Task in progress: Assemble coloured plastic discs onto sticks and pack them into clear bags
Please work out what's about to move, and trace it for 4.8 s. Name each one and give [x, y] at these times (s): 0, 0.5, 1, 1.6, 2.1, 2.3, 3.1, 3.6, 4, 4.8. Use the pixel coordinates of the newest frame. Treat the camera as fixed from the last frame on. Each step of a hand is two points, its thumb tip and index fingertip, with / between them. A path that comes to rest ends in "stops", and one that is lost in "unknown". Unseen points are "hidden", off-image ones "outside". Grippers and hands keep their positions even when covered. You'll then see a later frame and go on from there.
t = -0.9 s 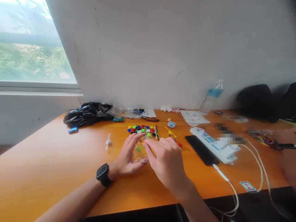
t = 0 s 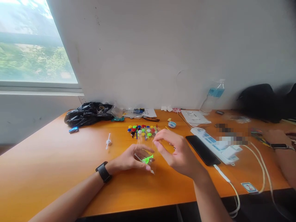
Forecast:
clear plastic bag: [146, 157] [149, 152] [149, 152] [150, 154] [150, 155] [150, 155] [147, 156] [149, 157] [154, 155] [155, 162]
green stick with disc: [147, 160] [148, 156] [147, 157] [148, 161] [148, 162] [148, 163] [148, 162] [150, 163] [151, 166] [151, 173]
red stick with disc: [180, 145] [180, 145] [181, 144] [176, 133] [162, 141] [159, 140] [148, 154] [146, 157] [147, 160] [149, 167]
left hand: [153, 171]/[156, 156] [152, 163]/[150, 159] [151, 156]/[151, 154] [154, 167]/[153, 159] [154, 170]/[153, 159] [154, 173]/[153, 159] [155, 174]/[154, 160] [156, 172]/[154, 162] [154, 176]/[150, 166] [153, 179]/[155, 168]
right hand: [158, 143]/[156, 146] [178, 132]/[178, 134] [185, 145]/[186, 146] [182, 131]/[179, 130] [171, 137]/[164, 138] [168, 135]/[162, 133] [152, 143]/[149, 146] [157, 147]/[155, 149] [163, 136]/[158, 136] [163, 132]/[160, 129]

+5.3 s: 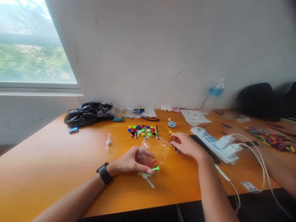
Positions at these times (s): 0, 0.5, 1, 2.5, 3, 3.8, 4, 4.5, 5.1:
clear plastic bag: [154, 158] [153, 159] [152, 158] [148, 152] [149, 154] [150, 155] [150, 157] [150, 160] [147, 160]
green stick with disc: [150, 171] [150, 171] [150, 168] [150, 159] [150, 162] [151, 163] [151, 164] [152, 166] [152, 167]
black stick with disc: hidden [171, 142] [172, 128] [144, 155] [144, 156] [145, 157] [145, 158] [145, 161] hidden
blue stick with disc: [177, 149] [177, 149] [177, 149] [178, 147] [180, 146] [172, 129] [163, 132] [150, 147] [144, 158]
left hand: [153, 175]/[155, 160] [152, 180]/[156, 155] [153, 175]/[154, 150] [152, 165]/[151, 145] [153, 170]/[152, 146] [154, 171]/[154, 148] [155, 172]/[155, 149] [157, 174]/[154, 161] [157, 173]/[155, 160]
right hand: [172, 141]/[170, 139] [177, 145]/[175, 142] [183, 125]/[181, 124] [177, 142]/[174, 138] [178, 147]/[173, 143] [176, 128]/[174, 126] [167, 129]/[163, 129] [153, 139]/[149, 140] [152, 147]/[145, 154]

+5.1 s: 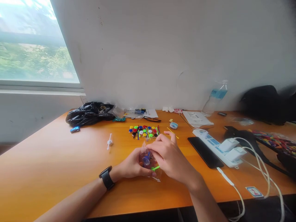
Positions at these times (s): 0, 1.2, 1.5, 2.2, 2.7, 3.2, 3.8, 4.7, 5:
clear plastic bag: [149, 162] [149, 155] [150, 158] [150, 158] [151, 159] [152, 160] [149, 159] [154, 158] [157, 158]
green stick with disc: [154, 169] [152, 161] [152, 164] [152, 165] [151, 168] [153, 170] [155, 164] [160, 161] [159, 165]
black stick with disc: hidden [147, 155] [149, 156] [149, 157] [150, 158] [151, 160] hidden hidden [157, 160]
yellow stick with disc: [174, 134] [174, 134] [174, 134] [177, 145] [179, 134] [159, 141] [152, 151] [153, 155] [153, 153]
left hand: [159, 176]/[157, 162] [155, 164]/[153, 148] [155, 168]/[154, 150] [155, 168]/[154, 151] [155, 170]/[155, 152] [157, 174]/[157, 154] [159, 168]/[153, 159] [158, 164]/[156, 155] [156, 152]/[154, 156]
right hand: [154, 148]/[147, 155] [178, 141]/[174, 140] [176, 140]/[173, 137] [176, 147]/[174, 144] [178, 134]/[174, 125] [165, 134]/[164, 132] [153, 144]/[152, 148] [165, 154]/[164, 158] [165, 139]/[164, 141]

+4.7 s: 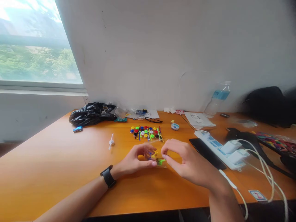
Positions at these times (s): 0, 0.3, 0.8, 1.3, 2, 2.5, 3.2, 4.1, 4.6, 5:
clear plastic bag: [155, 158] [158, 159] [154, 162] [152, 162] [151, 166] [152, 166] [152, 160] [153, 159] [152, 161] [152, 156]
green stick with disc: [160, 162] [160, 165] [158, 170] [156, 170] [155, 174] [157, 174] [156, 167] [158, 166] [157, 168] [156, 160]
red stick with disc: hidden hidden [145, 174] [148, 170] [148, 175] [149, 174] [149, 167] [150, 167] [150, 169] hidden
black stick with disc: hidden [158, 160] [155, 165] [152, 165] [152, 168] [154, 168] [153, 161] [154, 162] [154, 163] [153, 157]
blue stick with disc: hidden [150, 158] [146, 164] [144, 164] [143, 168] [145, 168] [144, 162] [145, 163] [145, 164] [145, 158]
yellow stick with disc: [154, 156] [154, 153] [151, 161] [154, 164] [159, 170] [161, 170] [160, 163] stops
left hand: [159, 165]/[157, 156] [157, 153]/[155, 157] [149, 141]/[148, 145] [144, 140]/[145, 141] [150, 144]/[148, 143] [151, 144]/[148, 148] [148, 142]/[144, 144] [148, 141]/[146, 145] [149, 143]/[146, 145] [148, 144]/[147, 144]
right hand: [166, 155]/[165, 159] [166, 140]/[165, 142] [161, 142]/[158, 132] [163, 142]/[163, 144] [157, 141]/[157, 140] [154, 144]/[155, 148] [164, 142]/[160, 144] [162, 139]/[162, 140] [160, 142]/[159, 143] [164, 141]/[159, 142]

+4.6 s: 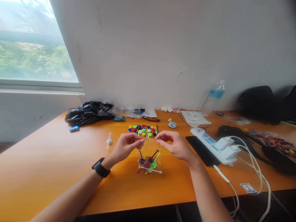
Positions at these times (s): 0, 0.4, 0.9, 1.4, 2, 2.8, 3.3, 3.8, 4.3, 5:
clear plastic bag: [149, 158] [149, 153] [150, 159] [151, 158] [150, 158] [150, 138] [150, 111] [150, 113] stops
green stick with disc: [154, 165] [153, 157] [155, 163] [155, 163] [154, 162] [153, 145] hidden hidden hidden hidden
black stick with disc: [151, 160] [150, 154] [152, 158] [152, 158] [151, 158] hidden hidden hidden hidden hidden
white stick with disc: [109, 141] [109, 141] [109, 141] [109, 141] [109, 141] [109, 141] [109, 141] [108, 140] [137, 145] [160, 139]
left hand: [146, 141]/[143, 143] [145, 142]/[144, 142] [147, 144]/[148, 139] [146, 142]/[141, 146] [145, 140]/[142, 145] [128, 129]/[127, 132] [112, 132]/[110, 132] [114, 139]/[114, 134] [139, 151]/[144, 135] [131, 133]/[134, 130]
right hand: [157, 140]/[156, 141] [161, 139]/[156, 140] [148, 143]/[147, 145] [156, 141]/[156, 143] [157, 140]/[159, 143] [159, 128]/[158, 129] [159, 100]/[158, 101] [156, 107]/[159, 106] [141, 146]/[141, 145] [157, 131]/[161, 134]

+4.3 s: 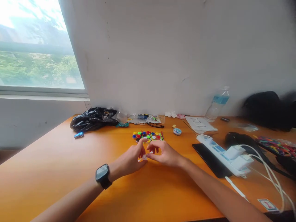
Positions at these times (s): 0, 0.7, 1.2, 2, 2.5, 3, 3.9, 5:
white stick with disc: [145, 154] [167, 148] [178, 144] hidden hidden hidden [178, 144] [178, 144]
black plastic disc: [138, 141] [138, 141] [138, 141] [134, 147] [132, 148] [137, 152] [148, 161] [147, 160]
black plastic stick: [163, 141] [163, 141] [163, 141] [163, 141] [163, 141] [163, 141] [151, 153] [150, 161]
left hand: [146, 160]/[150, 143] [136, 140]/[139, 137] [138, 144]/[143, 142] [141, 146]/[141, 148] [138, 146]/[140, 143] [132, 142]/[132, 148] [152, 166]/[152, 145] [152, 163]/[148, 165]
right hand: [147, 155]/[147, 153] [163, 139]/[167, 142] [173, 136]/[176, 139] [166, 134]/[171, 140] [165, 135]/[170, 141] [161, 138]/[165, 143] [156, 151]/[154, 151] [148, 159]/[152, 160]

